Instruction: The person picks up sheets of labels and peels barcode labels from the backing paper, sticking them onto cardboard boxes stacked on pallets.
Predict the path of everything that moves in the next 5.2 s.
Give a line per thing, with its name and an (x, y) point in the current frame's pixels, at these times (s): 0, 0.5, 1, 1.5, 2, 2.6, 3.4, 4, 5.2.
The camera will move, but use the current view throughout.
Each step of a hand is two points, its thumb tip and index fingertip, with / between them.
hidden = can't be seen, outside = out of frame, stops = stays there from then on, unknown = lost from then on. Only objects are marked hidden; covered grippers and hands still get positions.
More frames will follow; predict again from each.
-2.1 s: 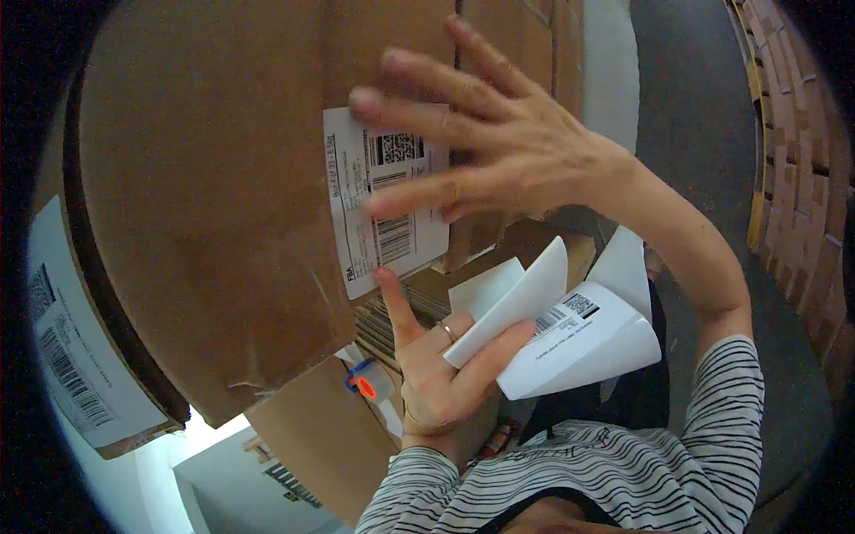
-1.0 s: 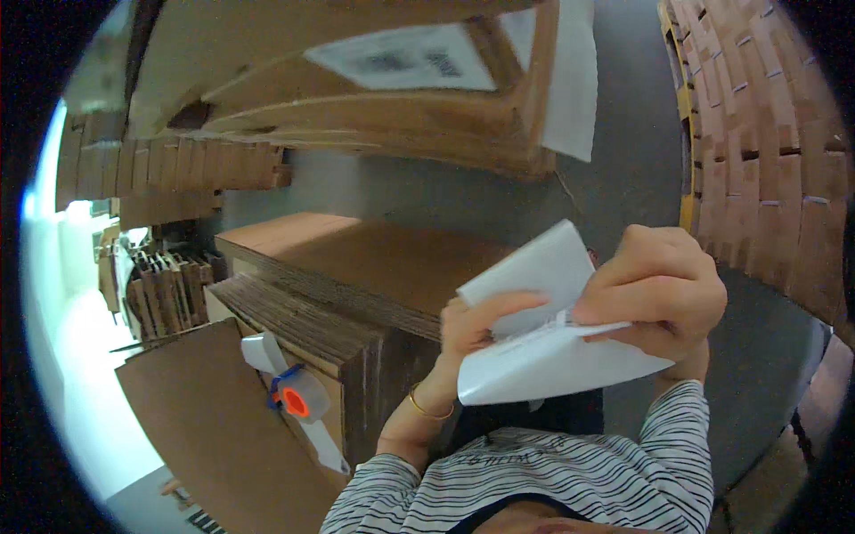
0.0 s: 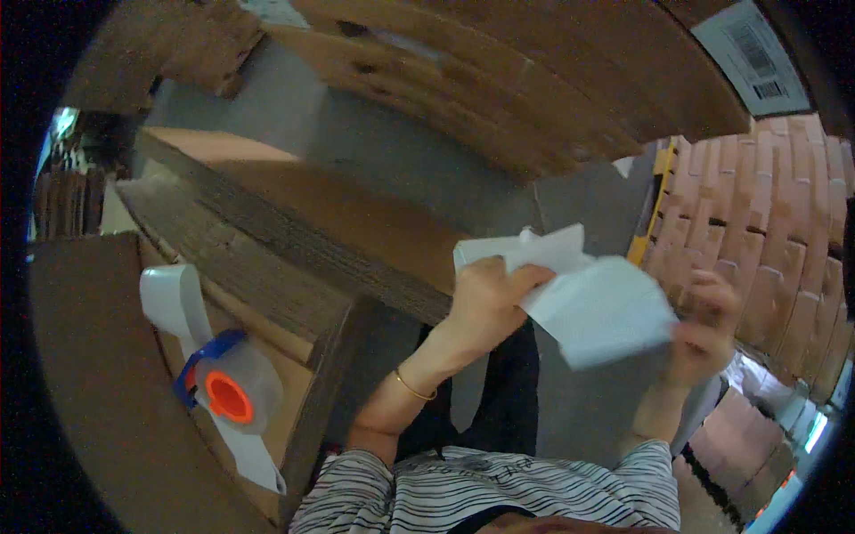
strip of label backing paper: (548, 274) (534, 242) (592, 208) (598, 191) (608, 180) (610, 199) (602, 247) (592, 259) (684, 210)
white barcode label: (608, 318) (649, 200) (624, 118) (621, 107) stops
white barcode label: hidden (560, 254) (610, 210) (612, 187) (622, 170) (621, 191) (619, 241) (614, 280) (690, 117)
left hand: (535, 293)/(543, 274) (524, 254)/(538, 243) (568, 192)/(581, 194) (572, 172)/(589, 172) (613, 176)/(632, 164) (592, 183)/(595, 182) (591, 276)/(601, 256) (577, 278)/(593, 263) (676, 208)/(680, 204)
right hand: (672, 314)/(684, 294) (663, 217)/(699, 204) (633, 142)/(662, 149) (632, 134)/(668, 142) (639, 135)/(676, 141) (681, 190)/(688, 162) (626, 270)/(632, 240) (621, 288)/(631, 265) (687, 102)/(681, 81)

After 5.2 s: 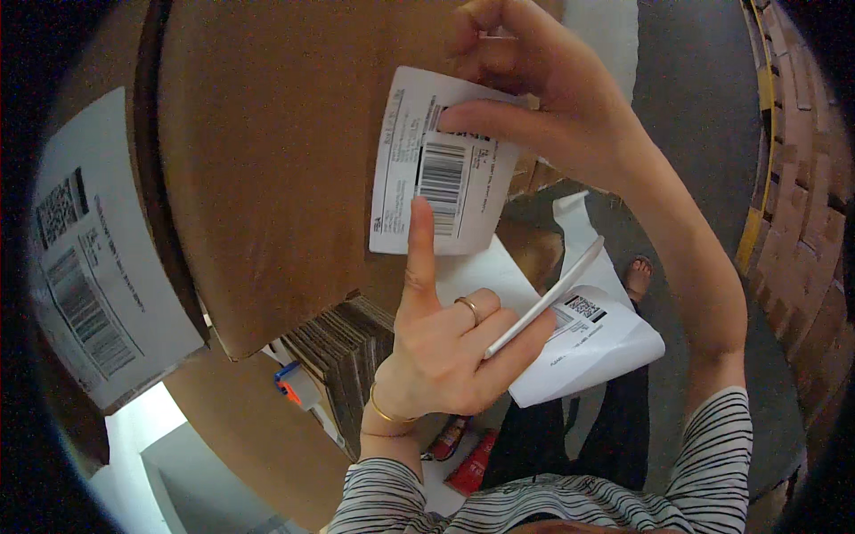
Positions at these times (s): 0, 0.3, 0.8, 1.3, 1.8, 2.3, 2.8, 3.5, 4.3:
strip of label backing paper: (561, 320) (547, 310) (529, 309) (550, 326) (487, 359) (501, 349) (563, 264) (576, 302) (503, 277)
white barcode label: (445, 163) (421, 170) (401, 191) (396, 200) (396, 200) hidden hidden hidden hidden
white barcode label: (577, 331) (565, 320) (537, 315) (562, 343) (514, 374) (473, 396) (555, 298) (565, 319) (504, 306)
bundle of flattened cardboard boxes: (532, 254) (532, 254) (532, 254) (532, 254) (532, 254) (532, 254) (532, 254) (428, 289) (405, 287)
left hand: (525, 324)/(537, 315) (511, 311)/(526, 302) (492, 309)/(509, 297) (516, 335)/(533, 325) (496, 352)/(491, 328) (526, 373)/(522, 359) (566, 292)/(562, 287) (569, 313)/(569, 307) (497, 280)/(495, 276)
right hand: (455, 110)/(457, 45) (425, 121)/(422, 57) (403, 165)/(402, 73) (467, 165)/(454, 138) (516, 410)/(501, 375) (501, 424)/(505, 402) (581, 276)/(582, 251) (516, 287)/(504, 269) (519, 289)/(508, 269)

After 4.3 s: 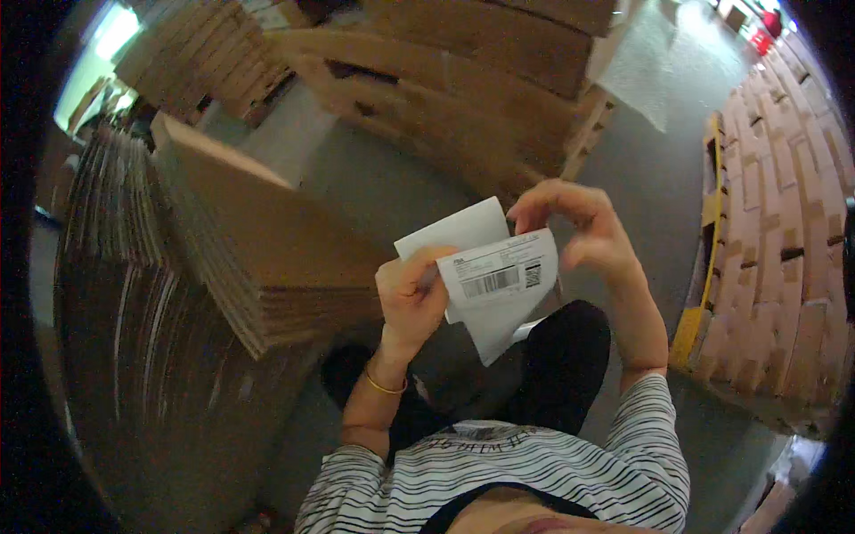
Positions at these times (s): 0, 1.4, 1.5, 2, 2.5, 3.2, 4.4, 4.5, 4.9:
strip of label backing paper: (468, 260) (512, 230) (526, 234) (536, 185) (541, 181) (558, 209) (551, 294) (529, 279) (538, 266)
white barcode label: (500, 272) (594, 111) (571, 100) (522, 50) stops
left hand: (453, 265)/(454, 254) (490, 204)/(508, 207) (508, 205)/(525, 210) (535, 145)/(540, 144) (542, 136)/(546, 135) (605, 179)/(598, 179) (531, 282)/(543, 271) (519, 264)/(526, 252) (506, 251)/(511, 233)
right hand: (551, 233)/(520, 208) (642, 125)/(672, 97) (615, 121)/(646, 100) (558, 66)/(586, 46) (557, 66)/(585, 45) (590, 104)/(615, 55) (527, 182)/(509, 122) (537, 250)/(522, 200) (577, 236)/(583, 211)

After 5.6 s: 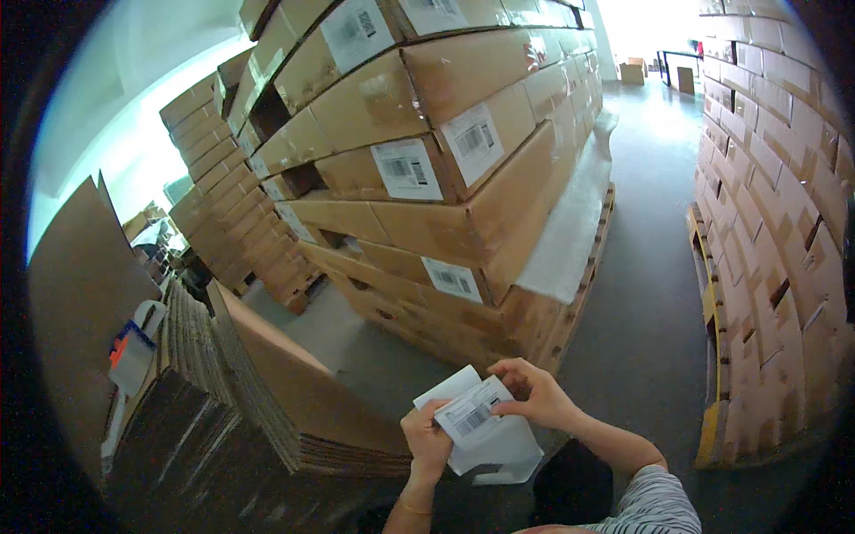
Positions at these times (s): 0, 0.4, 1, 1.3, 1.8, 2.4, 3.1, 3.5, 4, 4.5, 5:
strip of label backing paper: (484, 434) (476, 420) (471, 426) (469, 442) (469, 443) (468, 443) (466, 442) (462, 444) (459, 445) (547, 369) (536, 339)
white barcode label: (474, 411) (473, 409) (531, 265) (508, 253) (495, 248) (495, 246) (495, 244) (496, 246) (572, 229) (501, 239) (505, 240)
left hand: (455, 410)/(452, 403) (450, 407)/(446, 402) (431, 430)/(425, 428) (440, 441)/(434, 439) (436, 442)/(433, 439) (435, 440)/(432, 438) (434, 441)/(432, 437) (433, 442)/(429, 439) (433, 445)/(428, 442) (511, 345)/(521, 346) (512, 313)/(517, 310)
right hand: (495, 409)/(494, 378) (497, 399)/(495, 375) (546, 257)/(547, 214) (517, 243)/(525, 217) (502, 236)/(508, 213) (498, 234)/(509, 210) (493, 239)/(506, 203) (502, 235)/(505, 228) (582, 217)/(586, 219) (509, 227)/(507, 221) (506, 223)/(502, 213)

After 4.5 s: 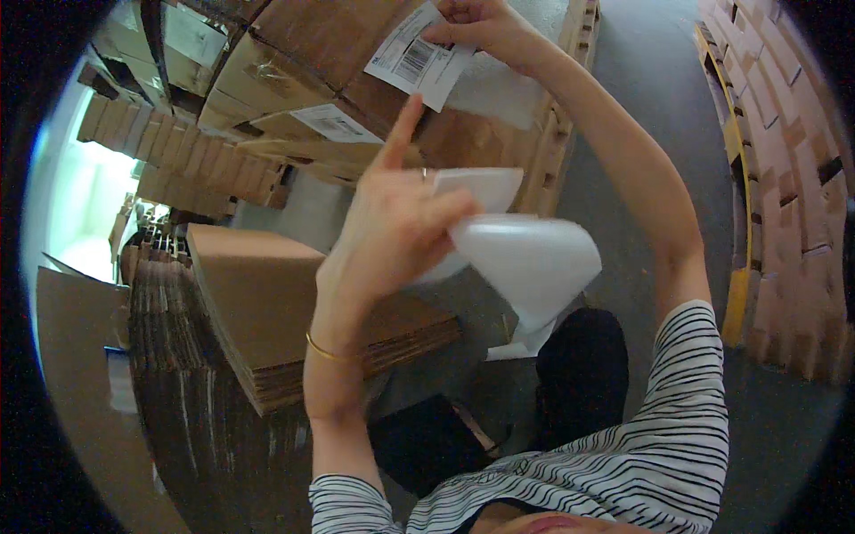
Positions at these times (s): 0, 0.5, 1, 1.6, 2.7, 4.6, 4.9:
strip of label backing paper: (514, 247) (496, 194) (488, 184) (487, 179) (488, 186) (475, 370) (477, 373)
white barcode label: (419, 56) (415, 55) (414, 52) (416, 52) (403, 48) hidden hidden
left hand: (452, 214)/(463, 216) (450, 159)/(455, 154) (447, 150)/(451, 143) (449, 153)/(449, 144) (452, 161)/(450, 153) (446, 379)/(445, 377) (461, 377)/(460, 375)
right hand: (425, 36)/(421, 30) (419, 33)/(411, 22) (417, 32)/(412, 21) (437, 18)/(429, 15) (472, 75)/(448, 44) (406, 60)/(432, 19) (390, 208)/(360, 139)

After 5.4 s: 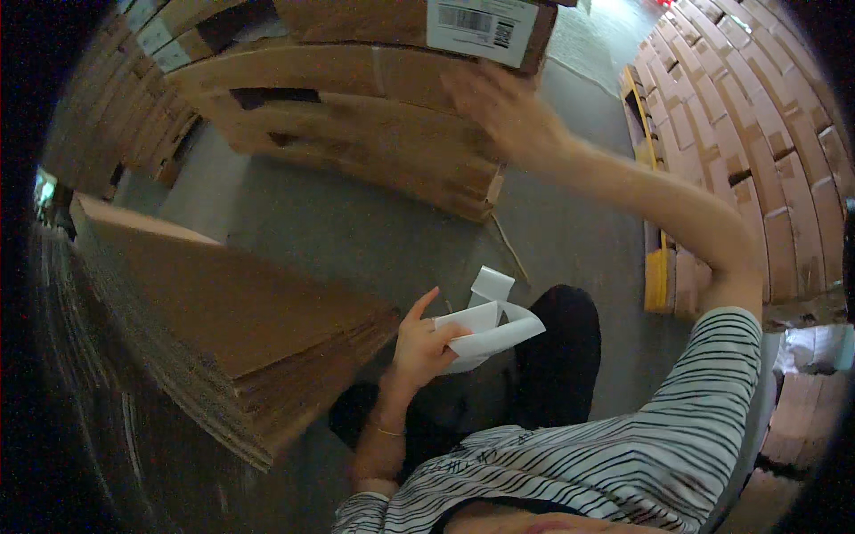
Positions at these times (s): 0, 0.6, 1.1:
strip of label backing paper: (484, 331) (496, 342) (499, 371)
left hand: (455, 344)/(466, 335) (473, 370)/(475, 355) (487, 388)/(481, 377)
right hand: (492, 145)/(464, 107) (572, 384)/(553, 375) (583, 441)/(564, 441)

